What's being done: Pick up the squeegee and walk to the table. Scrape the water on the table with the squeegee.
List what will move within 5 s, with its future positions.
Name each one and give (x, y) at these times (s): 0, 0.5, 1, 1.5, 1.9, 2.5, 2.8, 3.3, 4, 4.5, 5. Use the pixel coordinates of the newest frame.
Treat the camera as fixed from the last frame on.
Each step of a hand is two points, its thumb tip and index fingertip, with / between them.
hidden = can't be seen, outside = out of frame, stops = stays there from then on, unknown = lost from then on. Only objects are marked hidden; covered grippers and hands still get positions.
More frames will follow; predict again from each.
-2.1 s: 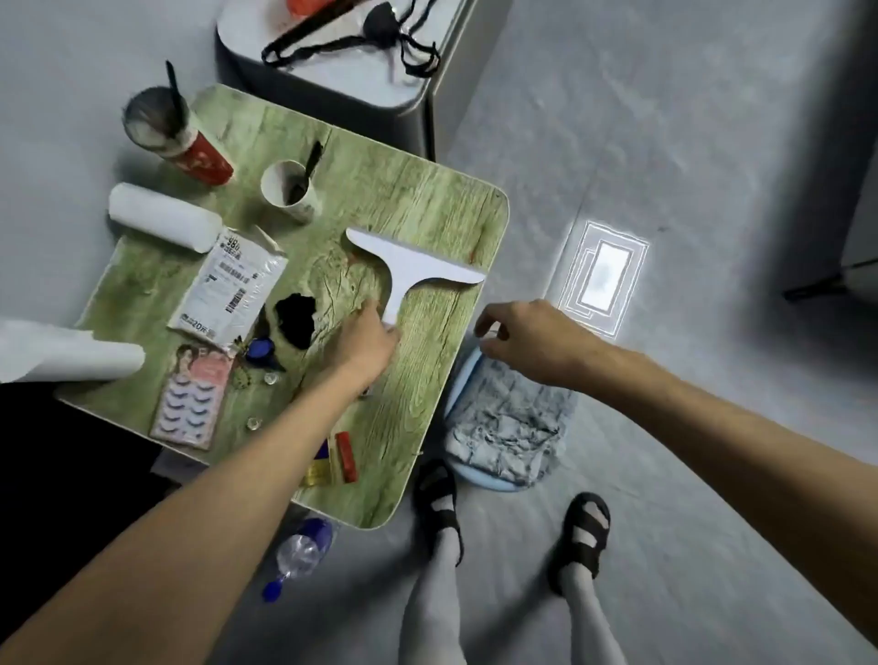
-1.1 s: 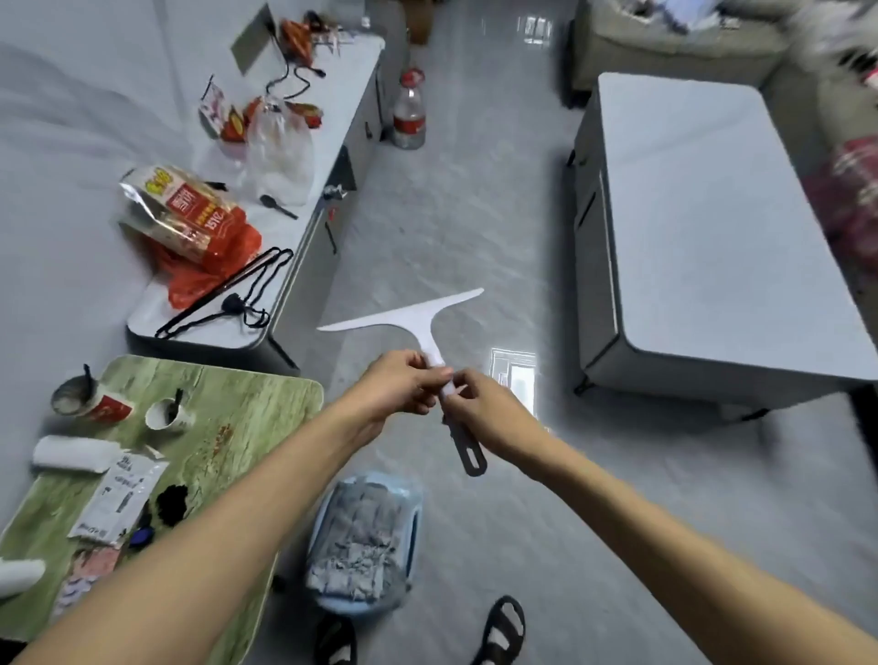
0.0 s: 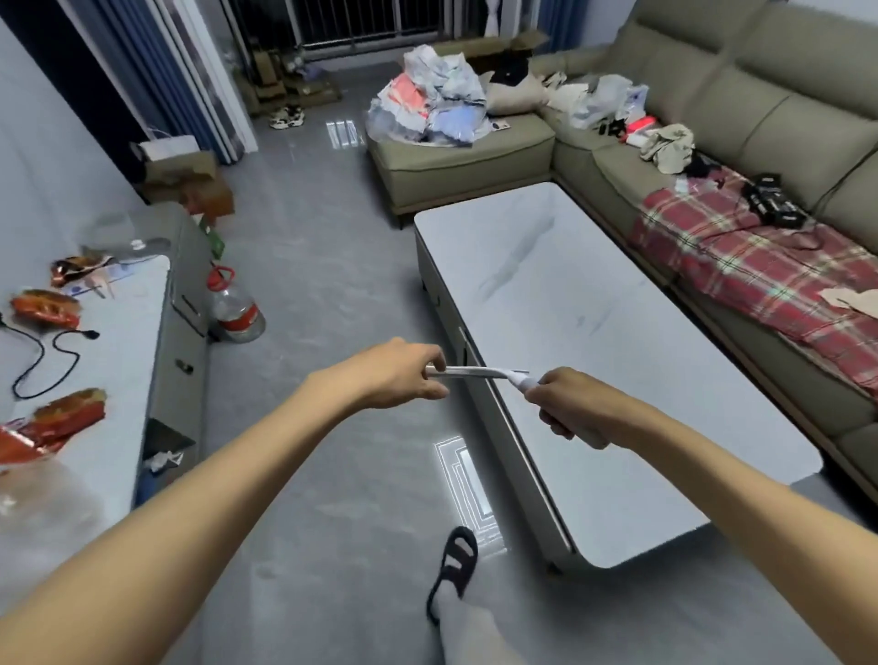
white squeegee: (516, 378) (450, 181) (476, 123) (525, 146) (546, 178) (543, 182) (542, 193) (543, 200) (529, 177) (527, 182) (497, 196)
left hand: (444, 382)/(438, 367) (392, 183)/(394, 189) (426, 119)/(428, 121) (480, 134)/(484, 135) (496, 202)/(500, 191) (495, 209)/(504, 202) (496, 205)/(505, 201) (494, 208)/(503, 203) (486, 190)/(482, 189) (478, 187)/(478, 192) (471, 191)/(469, 192)
right hand: (521, 381)/(539, 400) (454, 188)/(463, 198) (482, 130)/(487, 148) (527, 147)/(528, 157) (541, 184)/(550, 182) (541, 189)/(545, 187) (542, 196)/(549, 193) (535, 206)/(544, 205) (524, 187)/(529, 186) (525, 186)/(532, 187) (499, 204)/(502, 203)

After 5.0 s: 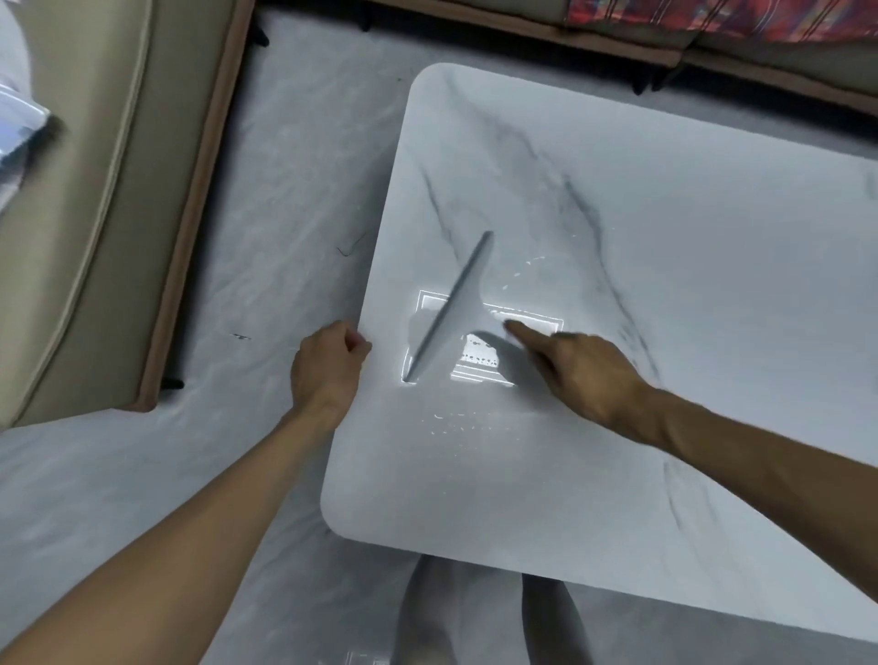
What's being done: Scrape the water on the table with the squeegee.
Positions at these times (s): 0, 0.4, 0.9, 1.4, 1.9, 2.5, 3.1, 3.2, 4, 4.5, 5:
white squeegee: (473, 311) (415, 374) (524, 383) (369, 505) (421, 534) (510, 484) (494, 516) (534, 498) (582, 512) (507, 537) (441, 477)
left hand: (360, 341)/(356, 346) (319, 376)/(328, 371) (353, 413)/(351, 385) (320, 483)/(301, 455) (318, 554)/(310, 538) (371, 547)/(370, 540) (417, 537)/(395, 493) (431, 536)/(411, 490) (440, 511)/(409, 482) (383, 520)/(376, 516) (370, 486)/(367, 477)
right hand: (541, 354)/(515, 322) (456, 391)/(431, 365) (588, 388)/(552, 369) (422, 486)/(391, 473) (475, 521)/(441, 505) (567, 479)/(537, 466) (538, 511)/(524, 494) (588, 492)/(573, 475) (634, 497)/(625, 480) (540, 524)/(535, 507) (488, 460)/(484, 445)

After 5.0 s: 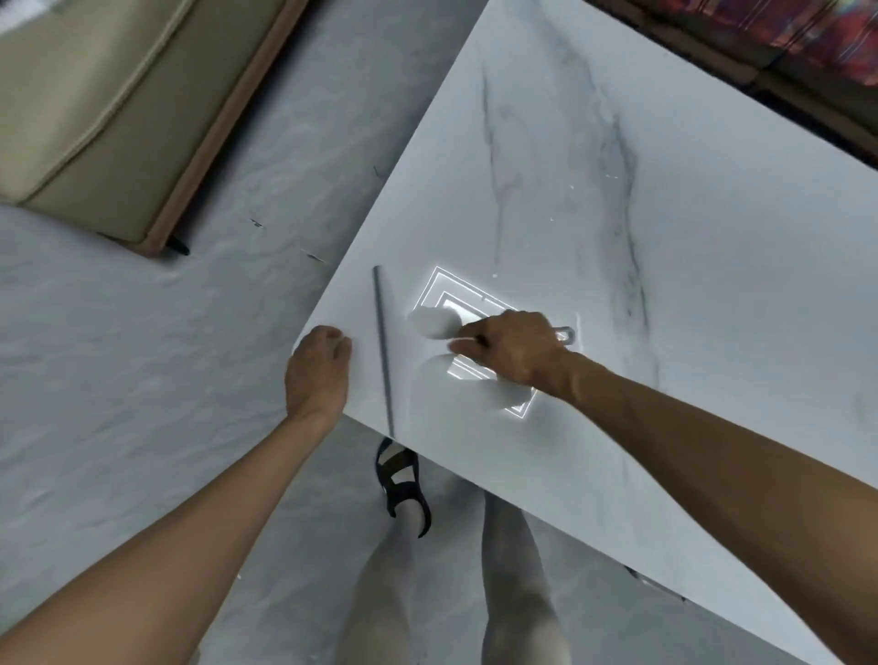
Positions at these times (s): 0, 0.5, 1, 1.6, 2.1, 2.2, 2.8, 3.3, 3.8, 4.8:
white squeegee: (416, 348) (609, 268) (476, 233) (657, 118) (667, 124) (704, 160) (732, 92) (829, 157) (800, 237) (733, 330)
left hand: (346, 336)/(345, 333) (442, 300)/(439, 281) (427, 287)/(410, 266) (540, 278)/(489, 197) (538, 279)/(486, 200) (540, 278)/(486, 200) (542, 278)/(492, 196) (543, 281)/(492, 197) (549, 299)/(540, 246) (532, 335)/(523, 283)
right hand: (466, 340)/(465, 336) (664, 262)/(659, 276) (530, 218)/(539, 231) (698, 128)/(691, 124) (711, 156)/(691, 131) (756, 202)/(735, 176) (759, 143)/(750, 122) (850, 198)/(846, 177) (810, 288)/(810, 264) (790, 382)/(769, 344)

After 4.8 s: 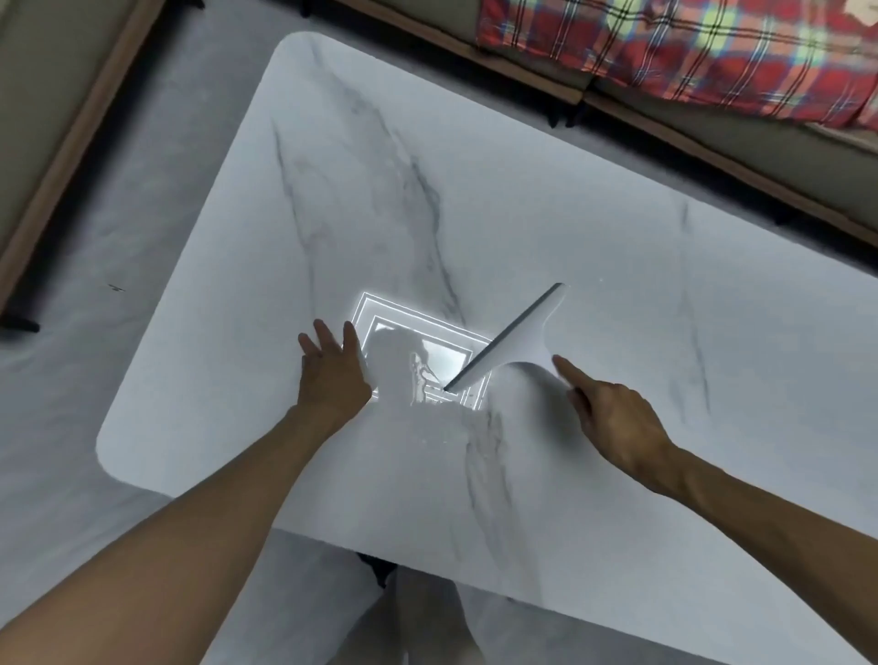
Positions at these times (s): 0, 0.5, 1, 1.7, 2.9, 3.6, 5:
white squeegee: (531, 350) (355, 409) (511, 420) (371, 522) (454, 491) (456, 563) (637, 562)
left hand: (353, 381)/(341, 329) (296, 454)/(284, 397) (320, 451)/(303, 407) (299, 506)/(296, 463) (299, 521)/(295, 479) (399, 550)/(403, 529) (459, 578)/(451, 546)
right hand: (579, 393)/(563, 359) (400, 421)/(385, 399) (568, 442)/(550, 421) (414, 521)/(391, 503) (504, 505)/(483, 482) (509, 567)/(487, 544) (681, 556)/(646, 537)

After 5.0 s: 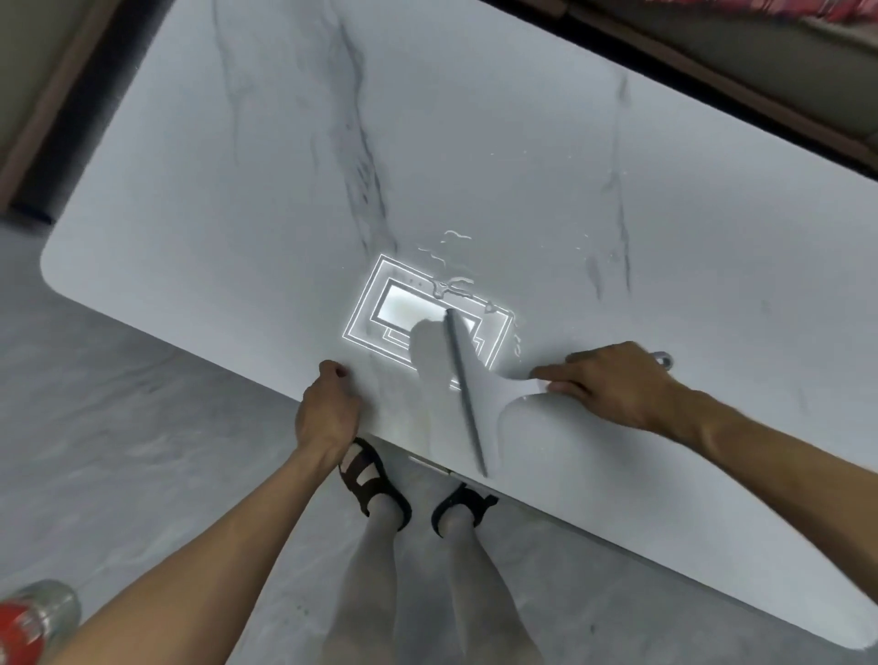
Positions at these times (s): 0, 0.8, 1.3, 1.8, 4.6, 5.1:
white squeegee: (499, 389) (430, 283) (521, 137) (504, 143) (690, 242) (670, 82)
left hand: (333, 397)/(336, 374) (319, 333)/(315, 307) (399, 263)/(377, 229) (388, 252)/(369, 230) (462, 207)/(445, 188) unknown
right hand: (539, 381)/(515, 371) (483, 276)/(463, 273) (570, 144)/(558, 135) (555, 172)/(538, 149) (715, 285)/(711, 257) (676, 116)/(674, 102)

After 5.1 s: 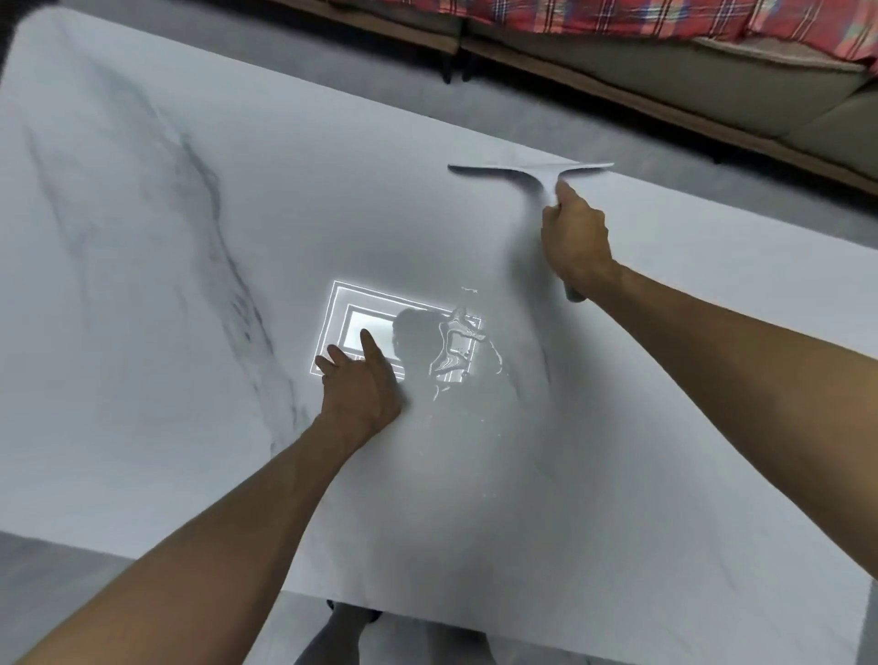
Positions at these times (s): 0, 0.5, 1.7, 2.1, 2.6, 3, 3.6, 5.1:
white squeegee: (546, 175) (552, 403) (462, 534) (438, 546) (513, 584) (531, 598) (491, 635) (683, 596)
right hand: (558, 214)/(556, 192) (602, 448)/(583, 405) (500, 570)/(481, 523) (500, 556)/(477, 522) (566, 593)/(538, 557) (581, 601)/(554, 575) (540, 632)/(516, 604) (746, 604)/(712, 578)

